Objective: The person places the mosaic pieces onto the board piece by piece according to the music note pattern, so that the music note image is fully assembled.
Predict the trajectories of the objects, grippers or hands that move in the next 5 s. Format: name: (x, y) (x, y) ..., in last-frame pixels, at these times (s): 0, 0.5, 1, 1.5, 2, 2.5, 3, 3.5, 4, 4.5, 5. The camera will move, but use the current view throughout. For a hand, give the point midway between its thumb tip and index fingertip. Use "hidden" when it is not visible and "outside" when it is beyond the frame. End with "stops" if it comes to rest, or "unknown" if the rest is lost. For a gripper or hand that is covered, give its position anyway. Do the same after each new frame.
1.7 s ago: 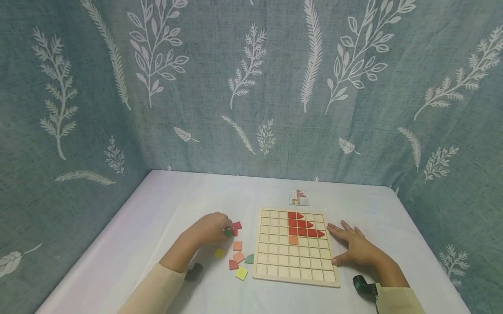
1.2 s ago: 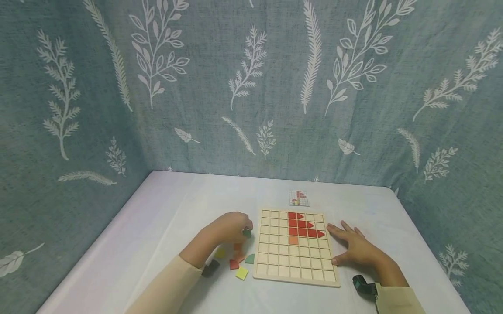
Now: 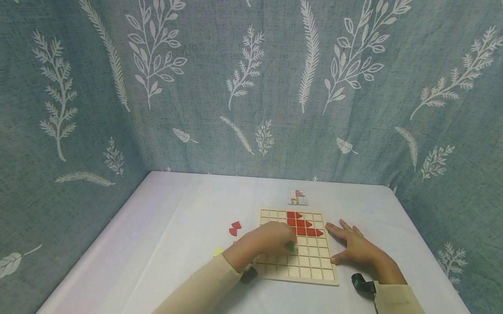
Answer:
orange square tile: (236, 245) (236, 245) (236, 245) (236, 245) hidden hidden hidden (238, 244) (259, 245) (281, 252) (293, 259)
left hand: (285, 250) (288, 251) (289, 252) (287, 252) (273, 244) (244, 242) (228, 252) (233, 246) (254, 247) (276, 255) (287, 259)

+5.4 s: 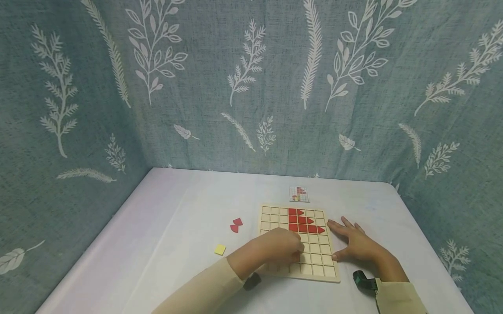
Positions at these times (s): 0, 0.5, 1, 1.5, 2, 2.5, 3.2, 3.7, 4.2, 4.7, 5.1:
red quarter-circle tile: (234, 229) (234, 229) (234, 229) (234, 229) (234, 229) (234, 229) (239, 231) (245, 233) (257, 238) (272, 248) (285, 258)
left hand: (292, 256) (291, 258) (291, 259) (284, 256) (258, 243) (233, 231) (235, 235) (239, 237) (253, 242) (266, 251) (278, 261)

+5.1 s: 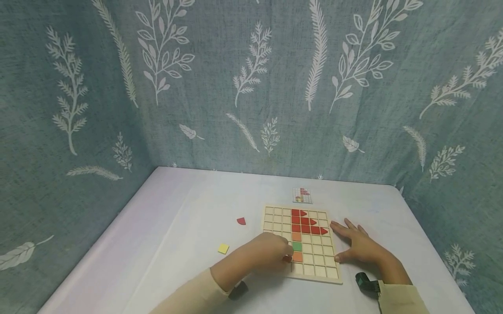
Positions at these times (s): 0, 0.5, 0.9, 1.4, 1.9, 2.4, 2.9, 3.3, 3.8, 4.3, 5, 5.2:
red quarter-circle tile: (288, 258) (297, 268) stops
left hand: (281, 261) (288, 269) (292, 268) (290, 268) (294, 269) (293, 268) (291, 267) (281, 249) (248, 230) (234, 258) (233, 257) (237, 254)

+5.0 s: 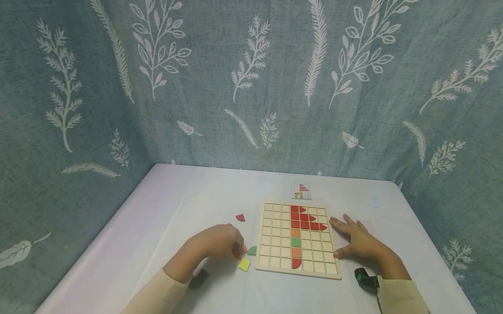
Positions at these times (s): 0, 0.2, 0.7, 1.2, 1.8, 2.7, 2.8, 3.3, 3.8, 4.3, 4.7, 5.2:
red quarter-circle tile: (237, 255) (241, 247) (263, 243) (281, 241) (286, 241) stops
left hand: (232, 255) (236, 252) (256, 247) (277, 245) (281, 245) (280, 245) (280, 245) (270, 235) (248, 225) (234, 217) stops

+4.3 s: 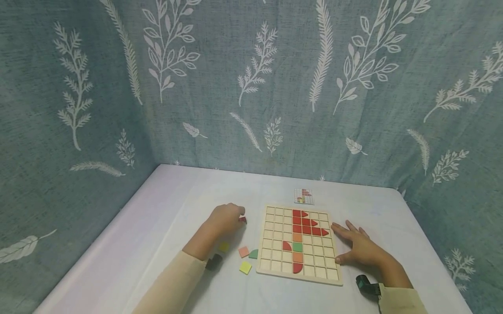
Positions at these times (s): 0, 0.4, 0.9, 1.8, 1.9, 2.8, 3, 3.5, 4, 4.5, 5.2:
red quarter-circle tile: (242, 218) (243, 218) (245, 218) (248, 219) (251, 220) (275, 238) (277, 240) (279, 243) stops
left hand: (237, 219) (240, 223) (240, 220) (244, 222) (246, 224) (269, 241) (272, 242) (274, 244) (275, 245) (275, 244) (255, 241)

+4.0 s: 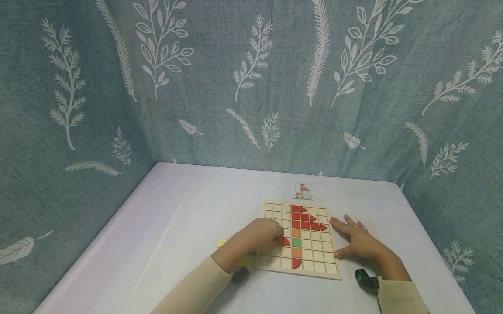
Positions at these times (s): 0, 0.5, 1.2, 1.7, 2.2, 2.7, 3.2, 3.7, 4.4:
orange square tile: (243, 248) (243, 248) (243, 248) (243, 248) (243, 248) (242, 244) (252, 241) (267, 247) (276, 251)
left hand: (274, 241) (273, 241) (254, 238) (241, 242) (242, 244) (238, 248) (248, 243) (264, 249) (274, 253)

